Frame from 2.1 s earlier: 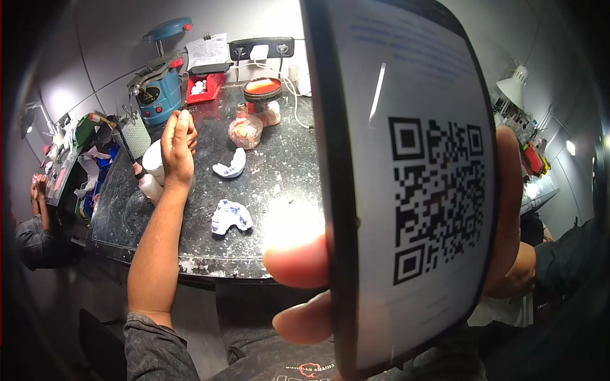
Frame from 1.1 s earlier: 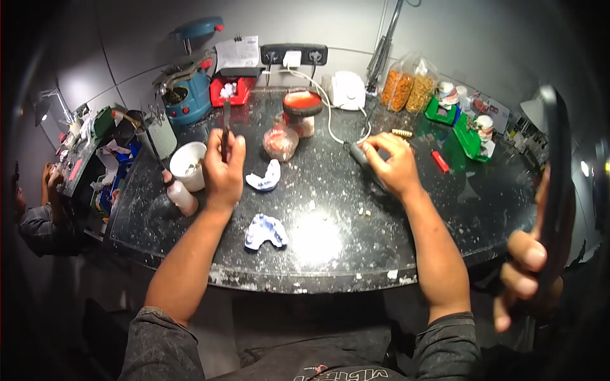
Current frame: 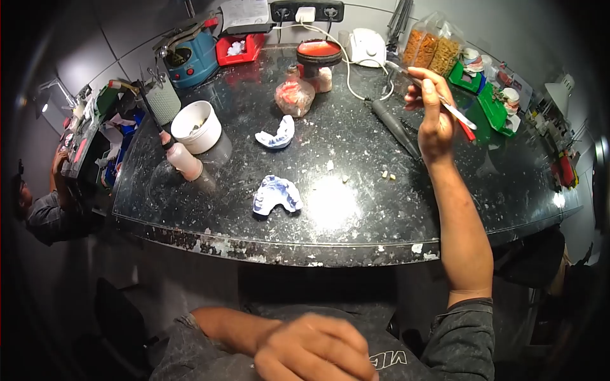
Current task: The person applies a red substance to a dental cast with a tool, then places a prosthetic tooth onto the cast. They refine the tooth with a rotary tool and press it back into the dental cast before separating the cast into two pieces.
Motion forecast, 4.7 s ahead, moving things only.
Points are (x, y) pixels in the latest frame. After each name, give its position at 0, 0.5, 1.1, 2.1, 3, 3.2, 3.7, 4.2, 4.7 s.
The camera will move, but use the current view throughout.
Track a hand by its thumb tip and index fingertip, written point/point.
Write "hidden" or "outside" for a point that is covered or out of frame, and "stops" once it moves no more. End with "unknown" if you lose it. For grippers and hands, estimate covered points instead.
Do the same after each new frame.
wax knife with wooden handle: (429, 92) (427, 92) (431, 90) (436, 88) (421, 75) (409, 50) (372, 37) (375, 76) (376, 82)
pale blue upper dental cast: (276, 192) (276, 192) (276, 192) (265, 205) (267, 93) (269, 95) (268, 103) (272, 108) (264, 99)
left hand: outside outside (305, 257)/(318, 208) (260, 200)/(273, 187) (264, 87)/(276, 85) (268, 89)/(277, 90) (270, 95)/(280, 98) (274, 101)/(286, 102) (265, 96)/(277, 94)
right hand: (428, 79)/(413, 70) (413, 81)/(415, 69) (422, 80)/(419, 70) (421, 80)/(423, 72) (434, 67)/(431, 66) (412, 47)/(410, 41) (372, 32)/(372, 31) (372, 78)/(367, 67) (366, 84)/(363, 71)

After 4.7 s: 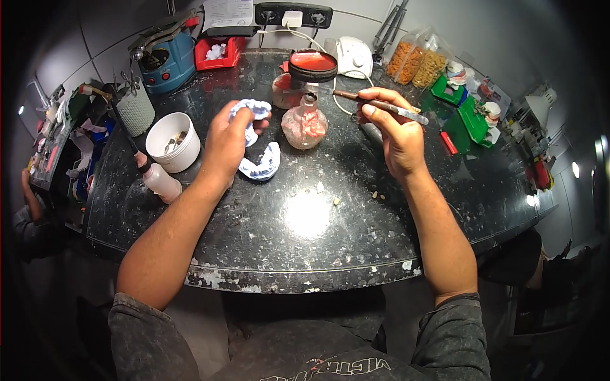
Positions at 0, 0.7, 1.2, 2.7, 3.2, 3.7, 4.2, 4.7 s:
wax knife with wooden handle: (376, 105) (373, 104) (374, 96) (378, 64) (383, 66) (380, 97) (378, 99) (376, 118)
pale blue upper dental cast: (251, 115) (249, 127) (260, 117) (275, 125) (285, 129) (300, 132) stops
wax-stained glass spirit lamp: (305, 125) (305, 125) (305, 125) (307, 123) (313, 125) (319, 121) stops
left hand: (253, 112)/(265, 109) (266, 121)/(256, 104) (272, 130)/(249, 99) (293, 140)/(265, 106) (300, 146)/(273, 108) (314, 161)/(286, 104) (315, 157)/(293, 112) (313, 157)/(295, 111)
right hand: (367, 107)/(363, 92) (367, 107)/(362, 93) (383, 92)/(368, 88) (375, 64)/(373, 55) (391, 69)/(383, 60) (400, 98)/(388, 91) (394, 100)/(384, 92) (397, 111)/(382, 105)

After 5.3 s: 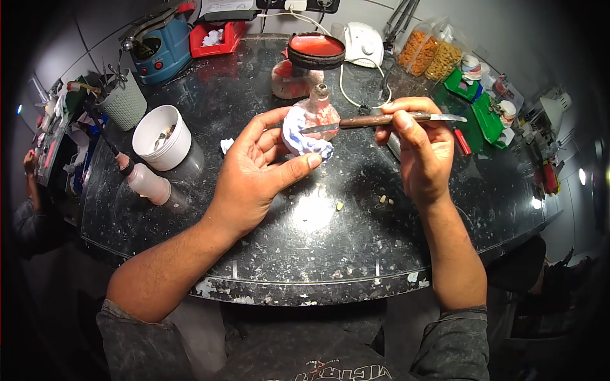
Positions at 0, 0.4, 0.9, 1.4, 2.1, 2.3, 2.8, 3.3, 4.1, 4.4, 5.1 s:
wax knife with wooden handle: (379, 120) (378, 122) (382, 122) (386, 48) (381, 93) (383, 114) (383, 123) (387, 123) (389, 122) (389, 121) (402, 100)
left hand: (314, 157)/(297, 111) (310, 152)/(295, 113) (307, 150)/(294, 115) (309, 158)/(290, 101) (312, 161)/(297, 104) (309, 161)/(295, 103) (313, 162)/(301, 105) stops
right hand: (401, 115)/(389, 107) (395, 123)/(389, 111) (399, 119)/(393, 107) (396, 42)/(387, 38) (412, 93)/(392, 87) (413, 105)/(395, 97) (407, 113)/(391, 108) (412, 112)/(396, 109) (414, 110)/(399, 106) (415, 108)/(398, 106) (424, 93)/(409, 87)

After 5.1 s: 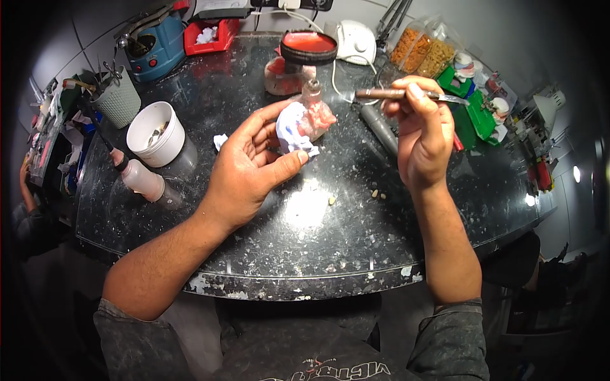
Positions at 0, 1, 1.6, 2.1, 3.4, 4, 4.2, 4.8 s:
wax knife with wooden handle: (393, 94) (382, 82) (380, 87) (377, 115) (374, 123) (379, 119) (376, 120) (376, 114)
pale blue upper dental cast: (294, 130) (274, 132) (278, 130) (276, 147) (275, 151) (274, 150) (273, 151) (269, 149)
left hand: (306, 155)/(294, 104) (242, 102)/(299, 122) (243, 108)/(301, 110) (230, 112)/(298, 129) (250, 100)/(298, 137) (248, 101)/(292, 137) (247, 97)/(297, 143) (240, 99)/(292, 140)
right hand: (415, 87)/(400, 82) (410, 85)/(393, 75) (407, 89)/(389, 79) (417, 103)/(390, 96) (406, 117)/(387, 106) (410, 113)/(394, 102) (411, 115)/(393, 103) (411, 108)/(389, 98)

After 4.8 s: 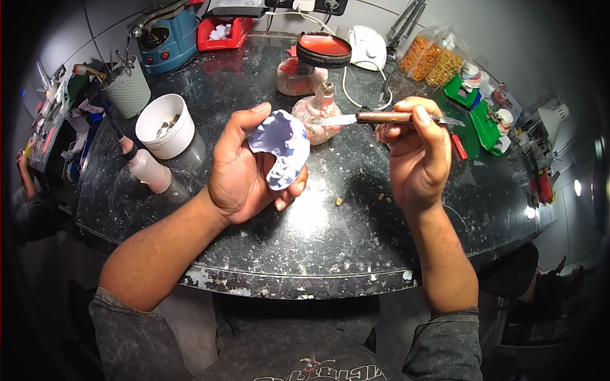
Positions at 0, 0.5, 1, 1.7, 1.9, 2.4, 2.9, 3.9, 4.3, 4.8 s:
wax knife with wooden handle: (389, 118) (378, 128) (380, 127) (412, 88) (407, 56) (384, 81) (389, 92) (380, 119) stops
pale blue upper dental cast: (283, 146) (283, 147) (281, 147) (288, 132) (290, 126) (288, 118) (293, 134) stops
left hand: (257, 95)/(306, 139) (252, 98)/(303, 142) (252, 93)/(304, 137) (245, 95)/(313, 131) (252, 104)/(315, 122) (254, 92)/(292, 111) (261, 100)/(302, 126) (256, 99)/(306, 132) (259, 99)/(302, 126) (263, 100)/(299, 126)
right hand: (422, 114)/(401, 104) (415, 118)/(390, 110) (417, 120)/(396, 108) (439, 87)/(426, 78) (419, 53)/(409, 47) (416, 77)/(397, 73) (411, 93)/(395, 84) (401, 111)/(384, 106) (403, 109)/(386, 105) (408, 109)/(390, 106)

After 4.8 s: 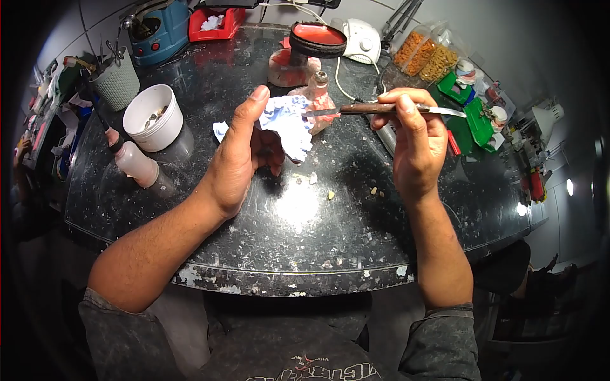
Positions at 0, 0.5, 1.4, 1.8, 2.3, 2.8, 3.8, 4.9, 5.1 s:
wax knife with wooden handle: (379, 109) (382, 110) (382, 107) (382, 107) (399, 89) (394, 78) (385, 48) (368, 110) (368, 111)
pale blue upper dental cast: (288, 124) (290, 123) (289, 122) (288, 122) (311, 133) (307, 135) (308, 142) (291, 134) (291, 132)
left hand: (254, 88)/(291, 117) (260, 92)/(289, 117) (264, 90)/(292, 118) (255, 87)/(291, 117) (291, 142)/(319, 118) (314, 172)/(318, 103) (324, 176)/(310, 112) (318, 163)/(289, 108) (318, 159)/(289, 106)
right hand: (405, 100)/(386, 97) (409, 99)/(390, 95) (410, 98)/(391, 95) (409, 98)/(391, 95) (436, 91)/(413, 82) (418, 89)/(404, 69) (389, 53)/(384, 40) (398, 104)/(379, 95) (397, 105)/(378, 96)

